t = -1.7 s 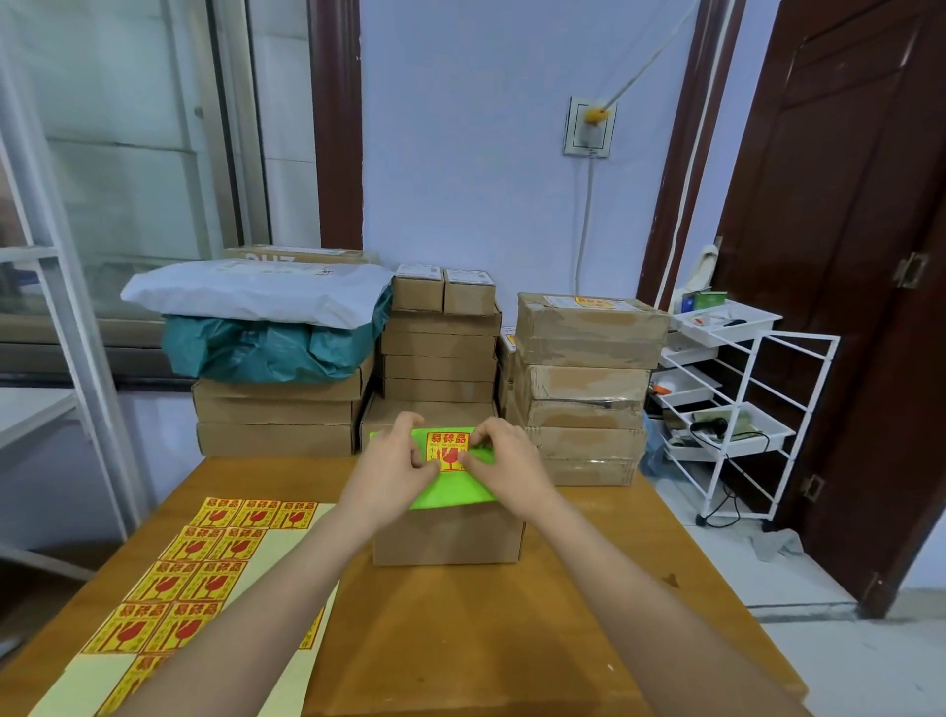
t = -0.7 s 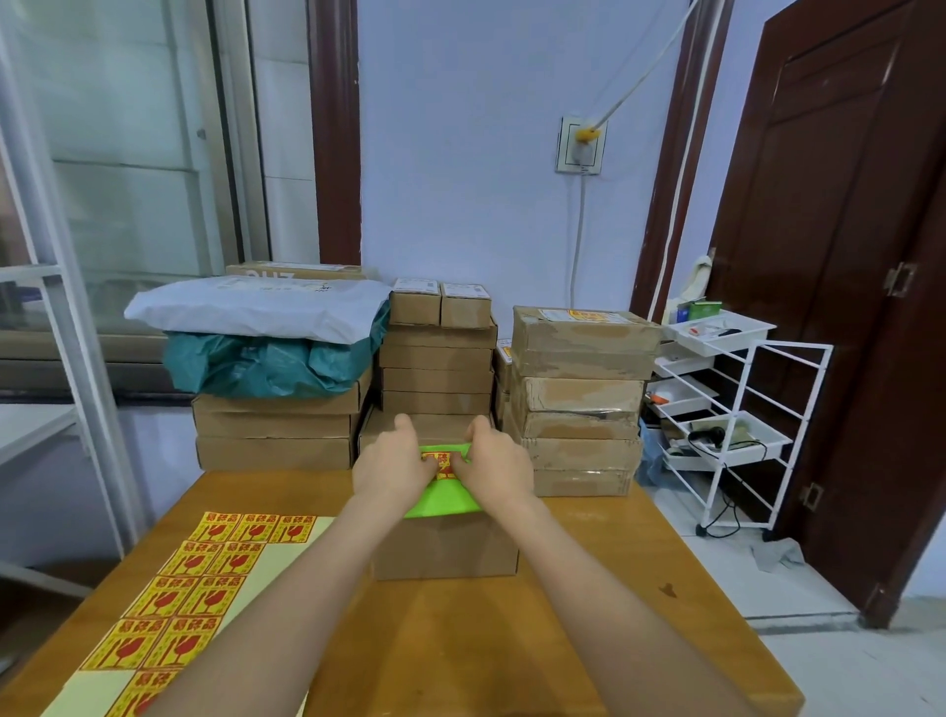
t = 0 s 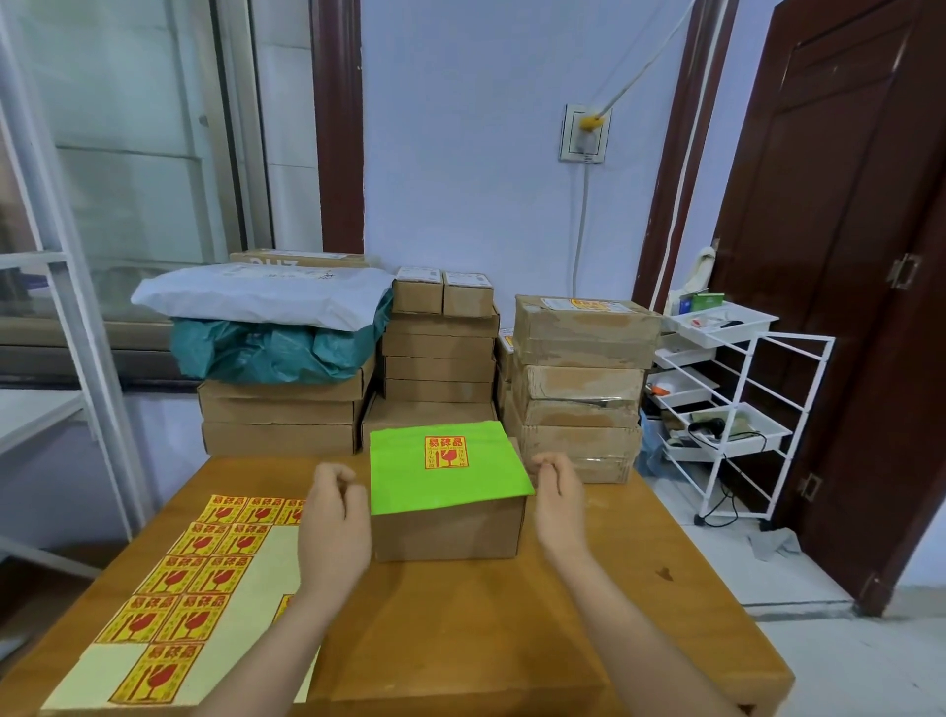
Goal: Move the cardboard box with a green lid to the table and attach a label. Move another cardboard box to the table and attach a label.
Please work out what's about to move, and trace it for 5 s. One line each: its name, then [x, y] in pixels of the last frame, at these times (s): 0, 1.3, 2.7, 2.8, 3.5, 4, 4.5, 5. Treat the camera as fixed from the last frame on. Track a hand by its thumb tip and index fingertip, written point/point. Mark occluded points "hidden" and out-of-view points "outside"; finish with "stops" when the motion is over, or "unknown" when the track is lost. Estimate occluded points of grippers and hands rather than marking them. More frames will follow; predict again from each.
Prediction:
taped cardboard box with shipping label: [448, 522] [452, 498] [496, 550] [496, 550] [482, 535] [475, 529] stops
left hand: [352, 483]/[359, 482] [382, 521]/[382, 488] [439, 544]/[442, 583] [440, 546]/[442, 573] [417, 537]/[436, 534] [413, 536]/[428, 522] [333, 518]/[330, 495] [287, 532]/[275, 494]
right hand: [542, 464]/[527, 465] [528, 498]/[514, 488] [534, 523]/[519, 532] [534, 526]/[518, 534] [518, 519]/[501, 511] [532, 522]/[512, 514] [447, 449]/[426, 455] [317, 537]/[325, 508]

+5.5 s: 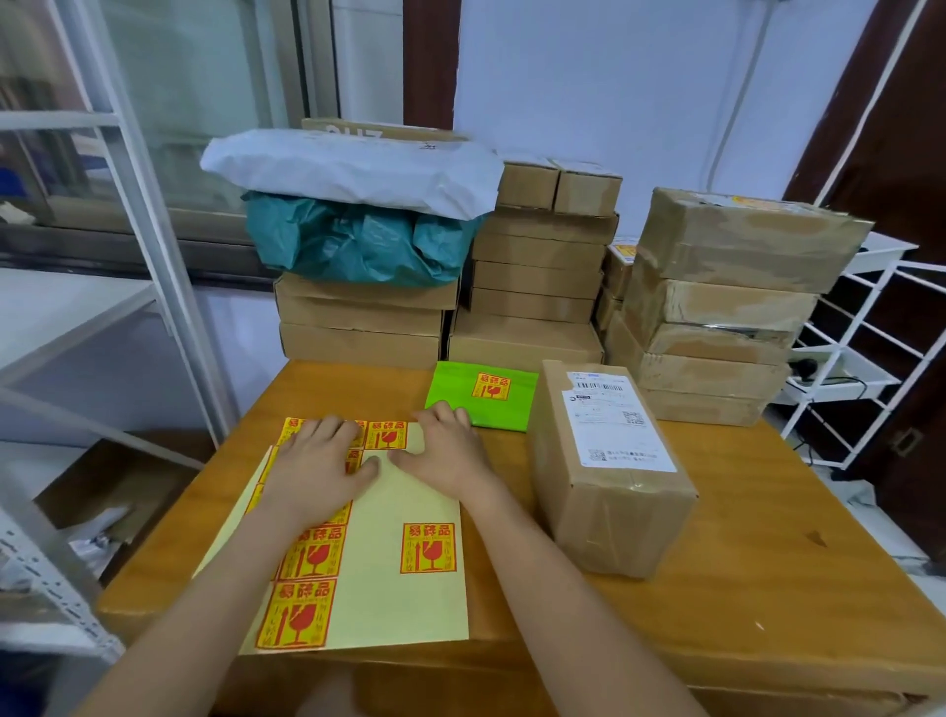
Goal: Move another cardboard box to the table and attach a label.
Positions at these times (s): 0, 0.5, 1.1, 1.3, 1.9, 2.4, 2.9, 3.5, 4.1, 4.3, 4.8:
yellow and red fragile sticker: [387, 435] [387, 435] [385, 441] [383, 438] [381, 441] [406, 411] [388, 419] [571, 357] [618, 411] [616, 418] [615, 422]
left hand: [378, 456]/[360, 434] [373, 458]/[364, 431] [373, 456]/[365, 416] [375, 456]/[365, 416] [373, 456]/[365, 418] [373, 457]/[366, 418] [379, 405]/[371, 380] [542, 351]/[534, 374] [597, 390]/[578, 420] [589, 404]/[577, 428] [589, 411]/[580, 432]
right hand: [387, 444]/[412, 409] [386, 440]/[397, 413] [389, 446]/[390, 434] [391, 449]/[392, 437] [389, 440]/[384, 407] [427, 414]/[424, 390] [412, 425]/[401, 396] [597, 341]/[586, 304] [614, 395]/[627, 414] [613, 410]/[632, 417] [612, 416]/[632, 422]

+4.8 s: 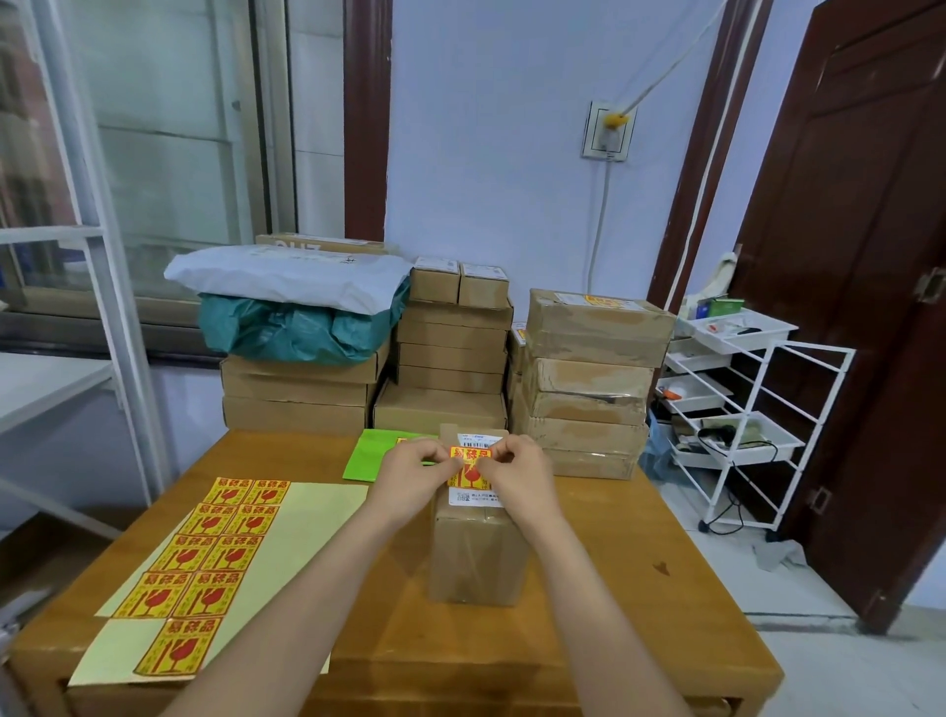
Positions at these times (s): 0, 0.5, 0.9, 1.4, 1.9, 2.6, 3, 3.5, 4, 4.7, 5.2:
taped cardboard box with shipping label: [477, 523] [477, 523] [477, 523] [477, 523] [477, 523] [477, 523] [477, 523] [477, 523] [477, 523] [520, 530] [557, 528]
yellow and red fragile sticker: [470, 467] [470, 467] [471, 467] [472, 468] [472, 474] [467, 473] [467, 479] [467, 478] [627, 440] stops
left hand: [459, 461]/[451, 479] [464, 465]/[451, 479] [464, 469]/[448, 481] [471, 482]/[454, 480] [473, 477]/[444, 428] [473, 465]/[437, 418] [462, 462]/[438, 423] [455, 459]/[441, 417] [437, 460]/[434, 428] [499, 482]/[484, 460] [520, 482]/[522, 448]
right hand: [478, 466]/[489, 469] [480, 464]/[490, 469] [482, 467]/[490, 470] [478, 469]/[487, 468] [478, 473]/[490, 449] [481, 458]/[492, 436] [483, 461]/[495, 429] [483, 459]/[495, 426] [518, 464]/[497, 433] [538, 495]/[536, 461] [601, 490]/[585, 469]

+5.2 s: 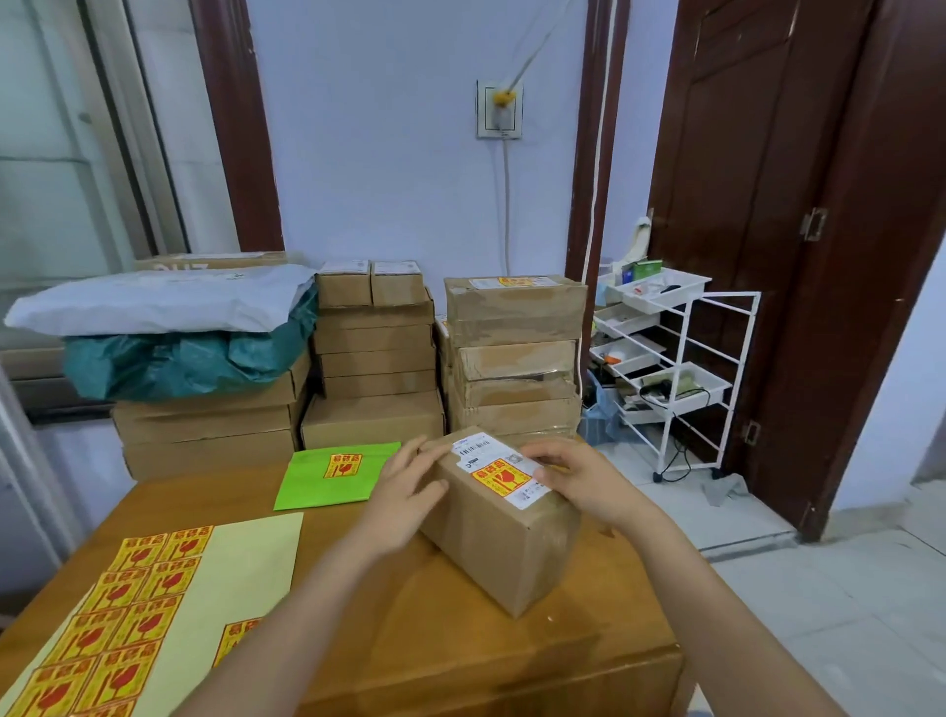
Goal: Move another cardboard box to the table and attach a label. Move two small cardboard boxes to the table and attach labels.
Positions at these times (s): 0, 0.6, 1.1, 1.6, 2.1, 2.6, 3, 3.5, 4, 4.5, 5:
taped cardboard box with shipping label: [497, 517] [533, 478] [538, 461] [539, 455] [538, 454] [574, 432] stops
left hand: [450, 480]/[452, 444] [509, 466]/[491, 442] [510, 448]/[498, 425] [517, 441]/[497, 416] [507, 437]/[502, 416] [428, 394]/[426, 393] [355, 351]/[353, 348] [367, 277]/[364, 276] [361, 251]/[352, 245] [351, 263]/[327, 258] [338, 239]/[320, 241]
right hand: [534, 470]/[518, 452] [581, 447]/[576, 423] [589, 426]/[596, 417] [589, 416]/[591, 409] [587, 410]/[596, 402] [489, 393]/[483, 403] [432, 354]/[421, 356] [409, 285]/[404, 287] [399, 258]/[404, 252] [407, 271]/[420, 278] [414, 257]/[425, 264]

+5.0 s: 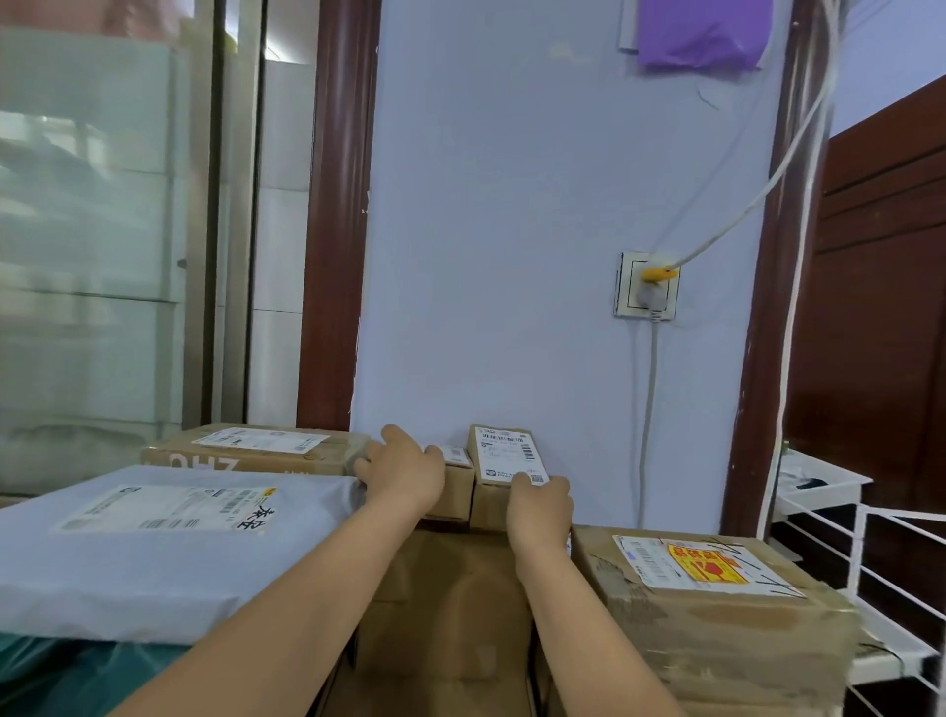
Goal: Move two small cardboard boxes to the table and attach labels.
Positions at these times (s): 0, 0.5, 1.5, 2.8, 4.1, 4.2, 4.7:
small cardboard box with white label: [440, 480] [424, 425] outside outside outside stops
small cardboard box with white label: [506, 475] [513, 443] outside outside outside stops
left hand: [421, 444]/[396, 438] [411, 438]/[365, 401] outside outside unknown
right hand: [524, 477]/[537, 482] [535, 464]/[546, 457] outside outside unknown

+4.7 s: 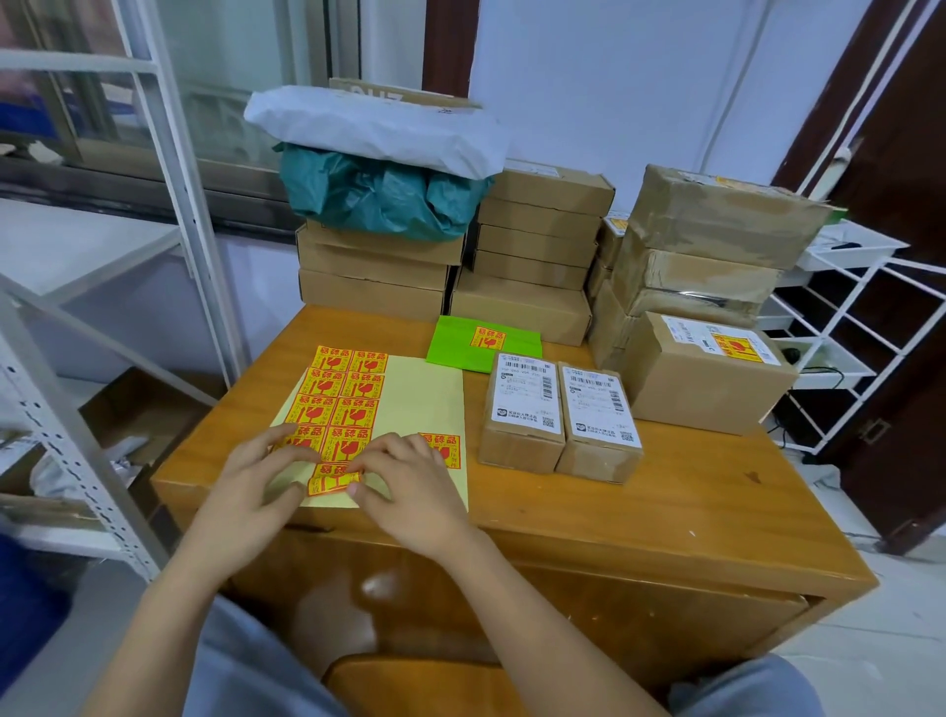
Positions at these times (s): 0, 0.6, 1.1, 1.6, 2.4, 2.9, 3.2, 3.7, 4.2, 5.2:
yellow and red fragile sticker: [334, 478] [347, 463] [363, 424] [538, 397] [537, 377] [535, 389] [529, 390] [527, 392] [522, 393] [516, 399]
left hand: [303, 489]/[335, 453] [306, 479]/[318, 457] [312, 450]/[336, 438] [496, 364]/[512, 398] [514, 357]/[508, 381] [512, 371]/[507, 401] [513, 375]/[503, 400] [523, 391]/[513, 399] [523, 394]/[510, 386] [503, 384]/[500, 374]
right hand: [348, 478]/[348, 460] [370, 460]/[368, 460] [386, 419]/[381, 413] [537, 393]/[541, 384] [534, 375]/[540, 393] [534, 384]/[540, 400] [531, 392]/[543, 405] [530, 393]/[540, 402] [523, 398]/[534, 379] [535, 389]/[537, 371]

